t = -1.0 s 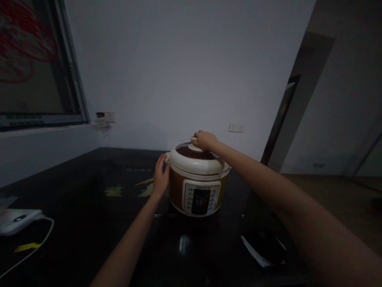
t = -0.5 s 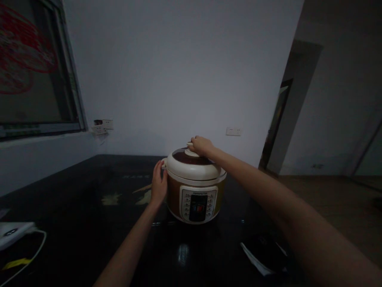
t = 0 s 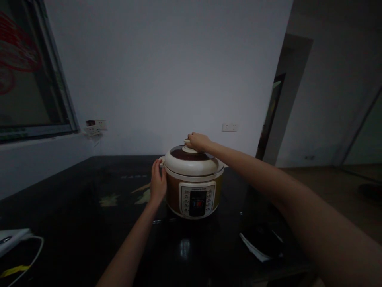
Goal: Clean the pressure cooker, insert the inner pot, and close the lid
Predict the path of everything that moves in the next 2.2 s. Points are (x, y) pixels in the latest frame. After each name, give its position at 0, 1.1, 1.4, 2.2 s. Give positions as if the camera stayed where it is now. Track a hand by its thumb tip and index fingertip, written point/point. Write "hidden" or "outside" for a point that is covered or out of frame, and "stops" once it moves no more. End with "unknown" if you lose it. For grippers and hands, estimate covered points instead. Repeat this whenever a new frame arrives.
left hand: (164, 167)/(163, 160) (163, 168)/(162, 160) (164, 168)/(162, 159) (164, 151)/(162, 150)

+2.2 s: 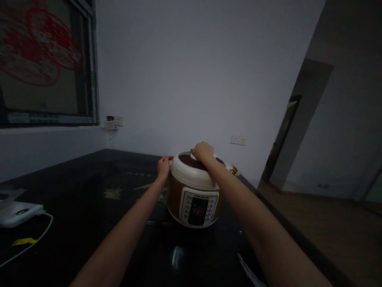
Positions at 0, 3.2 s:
left hand: (171, 154)/(170, 153) (167, 162)/(172, 162)
right hand: (192, 151)/(197, 148) (250, 172)/(250, 169)

